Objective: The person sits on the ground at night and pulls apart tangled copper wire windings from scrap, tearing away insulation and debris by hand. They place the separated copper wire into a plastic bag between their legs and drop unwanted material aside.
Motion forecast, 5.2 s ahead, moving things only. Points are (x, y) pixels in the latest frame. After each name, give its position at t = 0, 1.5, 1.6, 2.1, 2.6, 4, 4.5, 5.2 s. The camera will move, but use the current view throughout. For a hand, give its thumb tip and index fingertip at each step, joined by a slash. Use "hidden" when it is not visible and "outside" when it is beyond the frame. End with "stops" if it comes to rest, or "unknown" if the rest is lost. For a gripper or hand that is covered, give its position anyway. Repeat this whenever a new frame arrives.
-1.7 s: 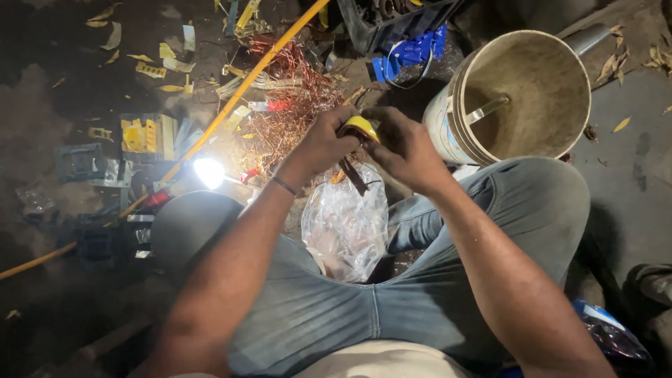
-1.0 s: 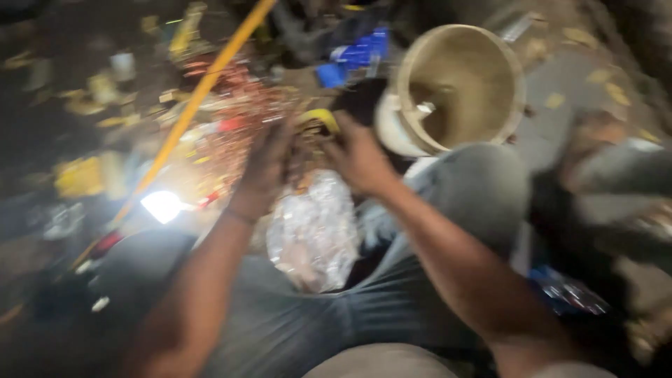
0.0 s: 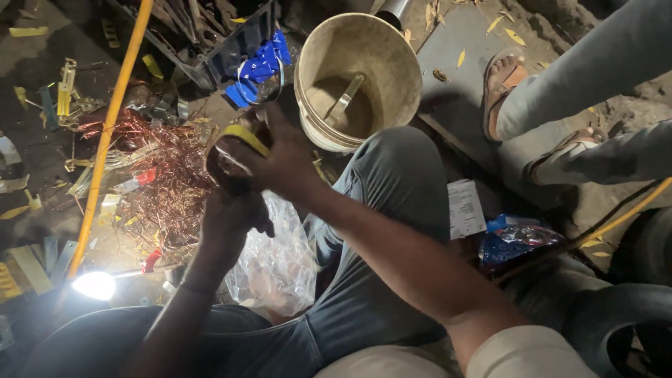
copper coil with yellow tape: (237, 155) (239, 153) (232, 187) (248, 165) hidden hidden hidden hidden
clear plastic bag: (273, 260) (257, 238) (248, 229) (239, 183) (310, 195) (261, 247) stops
left hand: (252, 194)/(256, 197) (223, 188)/(216, 200) (200, 174)/(187, 185) (209, 203)/(187, 185) (265, 215)/(250, 199) (174, 150)/(172, 150) (201, 140)/(191, 117) (198, 159)/(186, 148)
right hand: (228, 148)/(251, 117) (215, 186)/(222, 171) (221, 224)/(222, 205) (242, 187)/(247, 160) (256, 200)/(247, 190) (211, 138)/(220, 133) (218, 147)/(230, 141) (213, 168)/(200, 155)

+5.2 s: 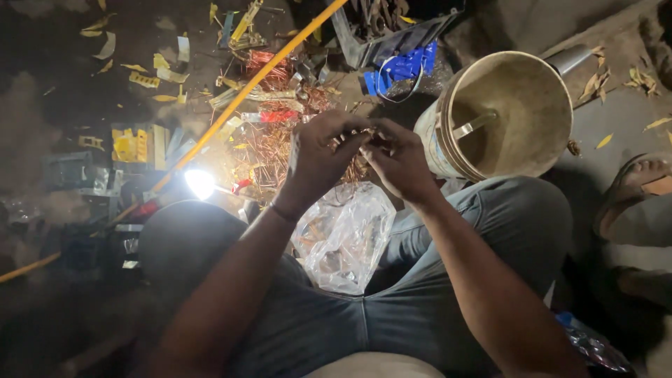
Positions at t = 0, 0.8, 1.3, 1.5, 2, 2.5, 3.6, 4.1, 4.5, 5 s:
small copper wire bunch: (364, 140) (353, 125) (356, 122) (357, 122) (353, 122) (353, 123) (405, 111) (406, 112) (383, 108) (421, 122)
left hand: (366, 134)/(366, 121) (346, 126)/(343, 116) (346, 126)/(344, 115) (351, 129)/(346, 120) (343, 124)/(343, 111) (346, 121)/(342, 117) (344, 132)/(350, 121) (331, 133)/(337, 126) (321, 155)/(325, 127) (296, 131)/(301, 123)
right hand: (364, 147)/(359, 130) (363, 130)/(364, 121) (361, 127)/(366, 109) (360, 134)/(361, 112) (364, 138)/(364, 130) (350, 144)/(362, 123) (428, 96)/(423, 93) (434, 99)/(434, 92) (400, 101)/(387, 104) (456, 100)/(443, 104)

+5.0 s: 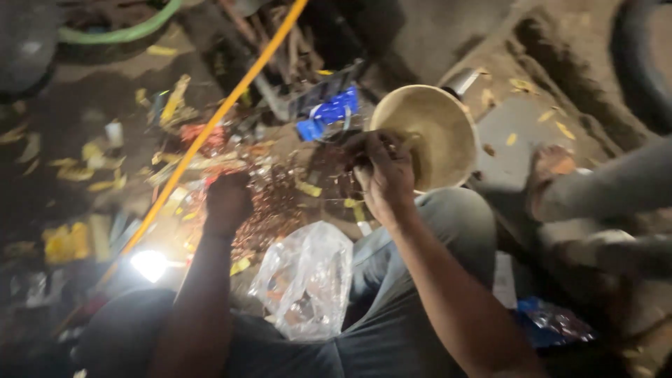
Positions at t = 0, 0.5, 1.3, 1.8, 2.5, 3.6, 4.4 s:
small copper wire bunch: (349, 160) (294, 187) (296, 168) (295, 176) (295, 176) (298, 179) (297, 169)
left hand: (245, 189)/(248, 181) (282, 192)/(284, 154) (284, 177)/(286, 156) (285, 181)/(287, 169) (290, 181)/(289, 165) (292, 182)/(292, 166) (277, 171)/(276, 156)
right hand: (372, 135)/(363, 141) (300, 196)/(300, 183) (301, 178)/(301, 170) (300, 180)/(305, 175) (300, 178)/(305, 174) (305, 183)/(308, 177) (304, 169)/(298, 165)

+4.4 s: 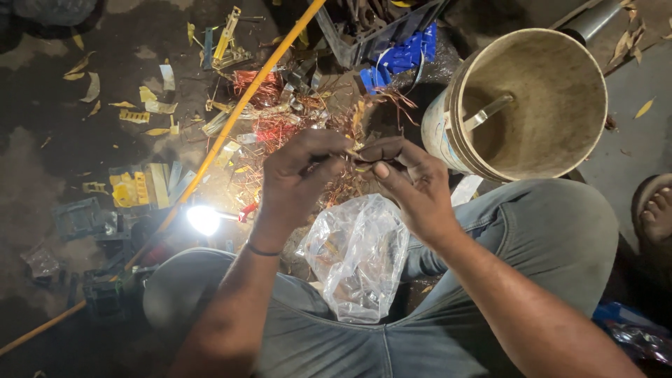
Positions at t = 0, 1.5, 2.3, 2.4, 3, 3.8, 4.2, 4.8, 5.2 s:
small copper wire bunch: (368, 164) (394, 169) (383, 167) (376, 166) (352, 199) (369, 185) (368, 193) (446, 161) (450, 160)
yellowish insulation strip: (354, 154) (311, 145) hidden hidden hidden hidden hidden hidden hidden
left hand: (342, 163)/(343, 145) (282, 128)/(304, 119) (311, 139)/(293, 114) (307, 138)/(288, 121) (336, 130)/(325, 129) (359, 145)/(370, 149) (340, 160)/(367, 131) (420, 210)/(429, 169) (428, 233)/(431, 200)
right hand: (377, 167)/(369, 157) (371, 166)/(367, 153) (365, 164)/(370, 152) (353, 178)/(370, 126) (349, 215)/(343, 181) (371, 199)/(372, 179) (342, 218)/(355, 177) (408, 153)/(421, 164) (411, 145)/(428, 170)

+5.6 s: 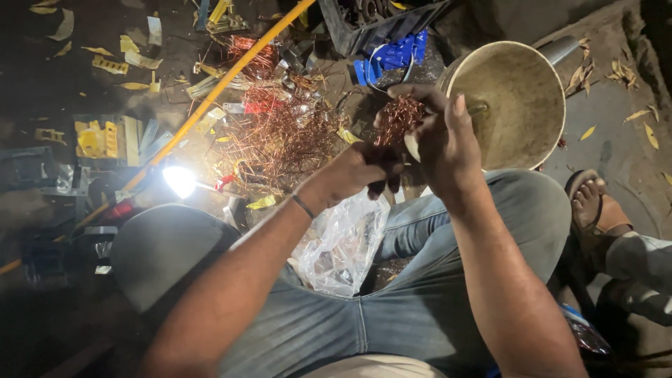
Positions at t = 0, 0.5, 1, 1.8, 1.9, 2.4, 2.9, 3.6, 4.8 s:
clear plastic bag: (338, 244) (338, 244) (338, 244) (338, 244) (338, 244) (338, 244) (338, 244) (336, 236) (330, 230)
small copper wire bunch: (399, 119) (412, 165) (410, 138) (398, 140) (396, 140) (396, 150) (395, 160) hidden hidden
left hand: (395, 172)/(400, 166) (404, 199)/(408, 200) (394, 151)/(401, 147) (384, 125)/(386, 115) (399, 134)/(394, 117) (398, 141)/(372, 96) (363, 162)/(352, 151) (317, 198)/(317, 190) (278, 144)/(286, 93)
right hand: (463, 95)/(406, 89) (432, 102)/(433, 148) (464, 92)/(451, 124) (419, 108)/(406, 131) (417, 115)/(393, 122) (398, 101)/(370, 119) (396, 124)/(396, 127) (350, 181)/(358, 194) (333, 194)/(343, 176)

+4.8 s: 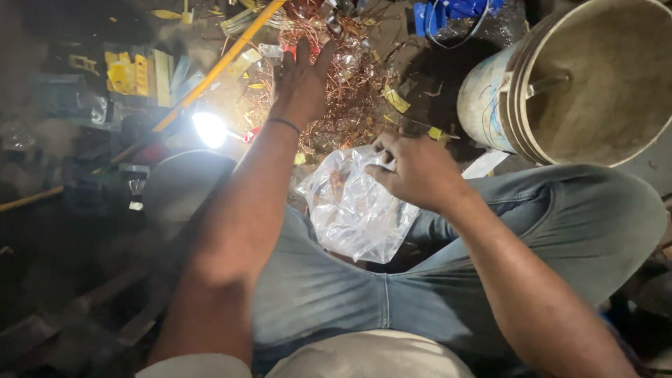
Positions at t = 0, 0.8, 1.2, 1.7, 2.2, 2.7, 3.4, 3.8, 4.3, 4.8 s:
large tangle of copper wire: (336, 89) (343, 103) (356, 121) (362, 112) (351, 110) (356, 111) (352, 107) (348, 108) (308, 98) (330, 98)
left hand: (313, 102)/(329, 42) (319, 86)/(320, 82) (324, 101)/(336, 85) (327, 105)/(337, 65) (316, 77)/(329, 25) (322, 83)/(328, 44) (333, 70)/(329, 46) (338, 59)/(332, 36) (280, 42)/(256, 6) (304, 62)/(288, 33)
right hand: (369, 172)/(383, 151) (370, 175)/(384, 157) (388, 169)/(397, 149) (405, 144)/(416, 139) (437, 111)/(442, 108) (406, 126)/(410, 116) (374, 179)/(358, 165) (366, 158)/(369, 154) (469, 104)/(473, 99) (466, 118)/(464, 105)

